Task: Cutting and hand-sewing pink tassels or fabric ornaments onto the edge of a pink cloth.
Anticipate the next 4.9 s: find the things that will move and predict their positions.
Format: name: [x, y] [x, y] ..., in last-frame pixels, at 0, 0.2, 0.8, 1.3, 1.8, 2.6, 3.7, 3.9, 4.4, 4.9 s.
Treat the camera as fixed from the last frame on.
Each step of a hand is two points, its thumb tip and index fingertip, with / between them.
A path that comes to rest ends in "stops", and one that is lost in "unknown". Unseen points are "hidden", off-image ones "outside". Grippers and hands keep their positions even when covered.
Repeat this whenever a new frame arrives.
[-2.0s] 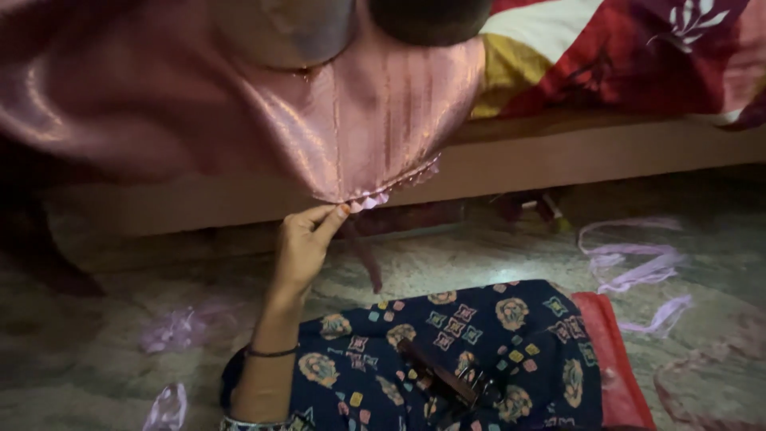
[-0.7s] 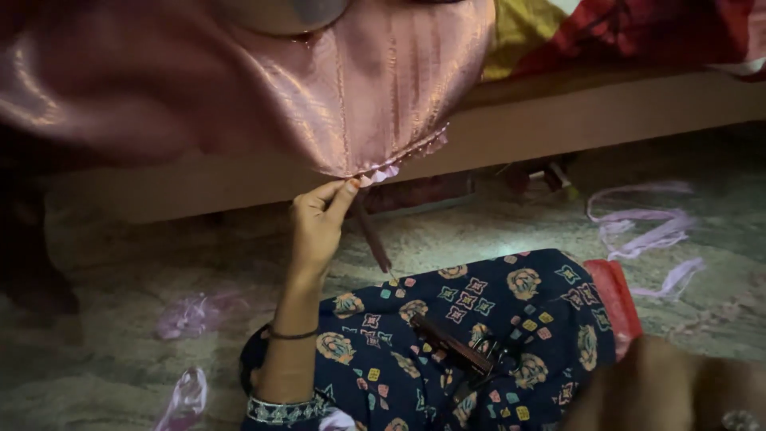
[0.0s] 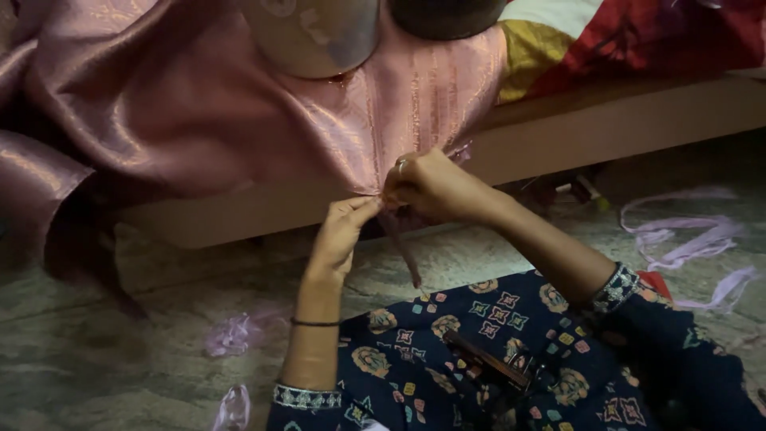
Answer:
dusty pink thread bundle: [403, 251] [401, 249] [397, 257] [398, 254] [389, 257] hidden [385, 254] [389, 254] [389, 251] [383, 253]
pink satin cloth: [287, 114] [286, 111] [278, 120] [280, 109] [274, 116] [268, 114] [261, 124] [267, 124] [261, 124] [259, 121]
left hand: [380, 203]/[395, 203] [383, 201]/[396, 201] [380, 205]/[387, 200] [378, 201]/[374, 196] [366, 202]/[377, 199] [369, 204]/[369, 203] [364, 202]/[369, 199] [366, 205]/[363, 200] [362, 206]/[366, 201] [362, 203]/[371, 203]
right hand: [394, 199]/[390, 192] [392, 198]/[389, 191] [375, 186]/[362, 184] [351, 193]/[354, 183] [380, 216]/[370, 200] [351, 208]/[349, 202] [377, 187]/[370, 176] [330, 194]/[334, 182] [372, 206]/[362, 192] [389, 206]/[379, 194]

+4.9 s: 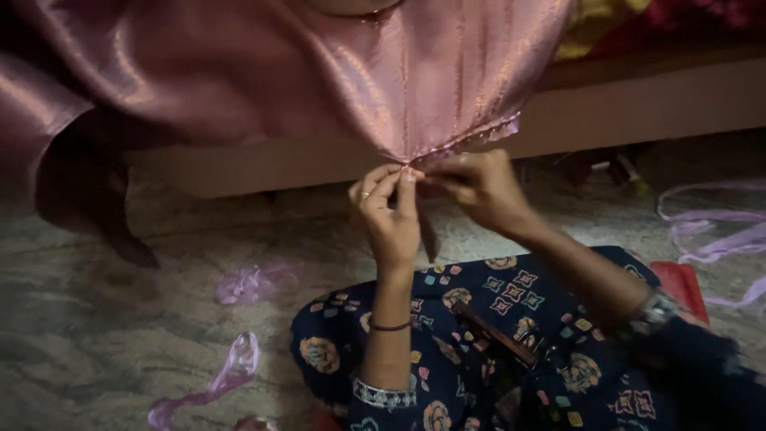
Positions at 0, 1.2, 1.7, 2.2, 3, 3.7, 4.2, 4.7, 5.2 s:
left hand: [406, 174]/[416, 174] [420, 173]/[417, 175] [430, 183]/[424, 180] [407, 164]/[406, 156] [406, 161]/[405, 156] [404, 165]/[411, 169] [400, 167]/[406, 166] [402, 167]/[401, 172] [394, 161]/[392, 165]
right hand: [435, 178]/[424, 165] [433, 157]/[431, 157] [429, 163]/[424, 166] [435, 172]/[431, 172] [421, 172]/[419, 158] [419, 172]/[420, 154] [418, 172]/[419, 158] [433, 171]/[433, 175] [438, 173]/[437, 177]

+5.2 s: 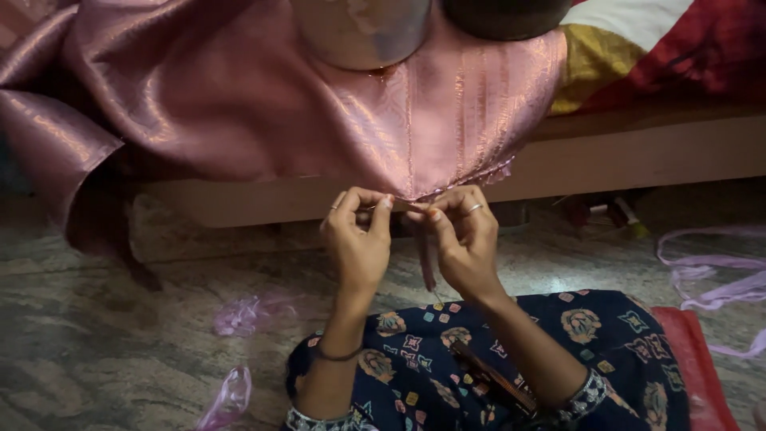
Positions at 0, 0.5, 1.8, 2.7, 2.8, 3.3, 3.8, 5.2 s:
dusty pink thread bundle: [426, 256] [425, 254] [424, 253] [423, 248] [424, 250] [423, 247] [423, 245] [438, 241]
left hand: [389, 197]/[386, 200] [405, 205]/[403, 201] [391, 199]/[393, 196] [389, 201]/[387, 199] [385, 201]/[384, 201] [409, 195]/[413, 191] [406, 194]/[403, 192] [400, 183]/[394, 187]
right hand: [431, 210]/[430, 214] [428, 204]/[426, 205] [411, 211]/[412, 188] [423, 202]/[421, 198] [433, 201]/[434, 195] [433, 205]/[430, 203] [419, 192]/[421, 179] [451, 183]/[452, 179]

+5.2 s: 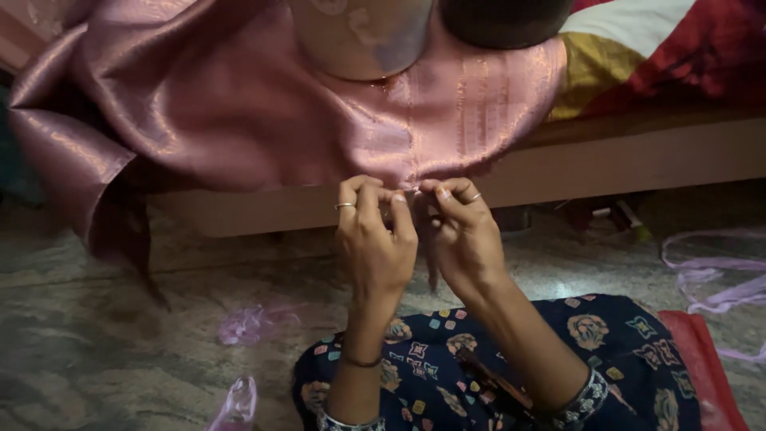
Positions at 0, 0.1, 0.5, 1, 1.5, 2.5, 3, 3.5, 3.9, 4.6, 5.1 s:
large black-handled scissors: [539, 400] [539, 400] [539, 400] [539, 400] [517, 412] [512, 312] [503, 291] [499, 288] [544, 249] [537, 223] [519, 212]
dusty pink thread bundle: [431, 257] [431, 257] [431, 257] [431, 257] [430, 216] [435, 244] [437, 256] [437, 256] [425, 239] [425, 272] [420, 254]
pink satin cloth: [314, 117] [313, 122] [317, 124] [307, 111] [316, 110] [308, 112] [308, 112] [308, 112] [296, 114] [307, 110] [307, 107]
left hand: [394, 194]/[389, 197] [393, 193]/[392, 199] [413, 187]/[421, 212] [393, 189]/[404, 181] [397, 193]/[390, 198] [389, 204]/[396, 209] [386, 207]/[388, 212] [389, 201]/[389, 204] [401, 196]/[409, 198] [405, 212]/[419, 210] [405, 211]/[412, 226]
right hand: [444, 191]/[445, 188] [447, 187]/[445, 185] [436, 186]/[431, 190] [441, 225]/[442, 221] [547, 428]/[531, 410] [552, 387]/[555, 385] [530, 329]/[524, 320] [525, 326]/[520, 314] [555, 290]/[566, 277] [566, 276]/[592, 252] [545, 259]/[568, 233]

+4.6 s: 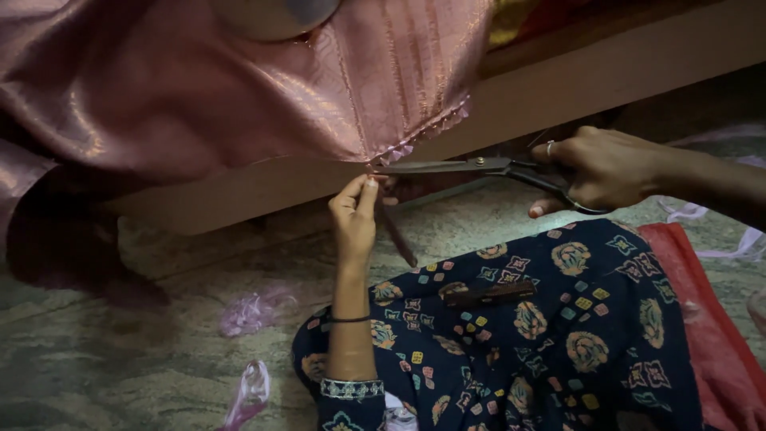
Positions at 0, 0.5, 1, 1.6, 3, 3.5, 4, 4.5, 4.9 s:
large black-handled scissors: [497, 165] [475, 156] [477, 156] [474, 156] [512, 386] hidden hidden hidden hidden
dusty pink thread bundle: [394, 231] [387, 214] [390, 226] [389, 220] [430, 226] [552, 274] [563, 250] stops
pink satin cloth: [254, 90] [254, 87] [260, 88] [255, 88] [238, 105] [238, 105] [246, 90] stops
left hand: [372, 178]/[387, 174] [373, 177]/[382, 191] [375, 176]/[383, 187] [373, 169]/[376, 175] [353, 189]/[360, 185] [353, 190]/[357, 186] [352, 154]/[352, 152] [356, 157]/[358, 158] [356, 156]/[361, 156]
right hand: [535, 214]/[558, 187] [511, 200]/[533, 172] [517, 200]/[544, 177] [516, 201]/[538, 173] [502, 268]/[504, 283] [621, 312]/[625, 297] [461, 213]/[476, 200] [379, 160]/[372, 156] [377, 153]/[369, 150]

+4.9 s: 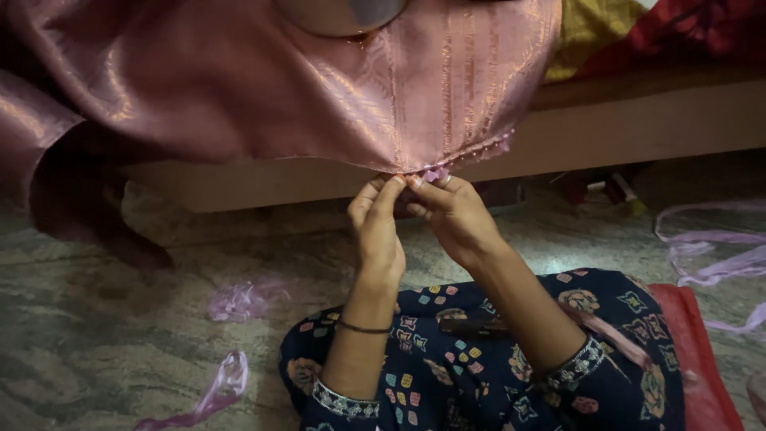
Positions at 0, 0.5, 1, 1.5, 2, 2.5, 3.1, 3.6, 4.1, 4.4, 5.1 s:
large black-handled scissors: hidden hidden hidden hidden hidden hidden [623, 365] [601, 245] [565, 206] [547, 188] [554, 190]
pink satin cloth: [297, 86] [295, 85] [300, 83] [302, 78] [302, 84] [302, 68] [290, 102] [301, 106] [301, 88] [302, 91] [311, 91]
left hand: [396, 178]/[401, 178] [358, 166]/[370, 159] [382, 170]/[394, 171] [404, 178]/[406, 172] [414, 171]/[427, 172] [410, 178]/[417, 176] [414, 177]/[414, 180] [419, 174]/[411, 175] [414, 168]/[410, 170] [416, 166]/[416, 169] [424, 168]/[425, 170]
right hand: [421, 180]/[412, 175] [474, 156]/[468, 161] [448, 166]/[449, 165] [430, 170]/[431, 158] [492, 332]/[493, 330] outside [607, 374]/[603, 359] [628, 273]/[614, 214] [598, 241]/[590, 193] [600, 217]/[589, 168] [594, 216]/[590, 193]

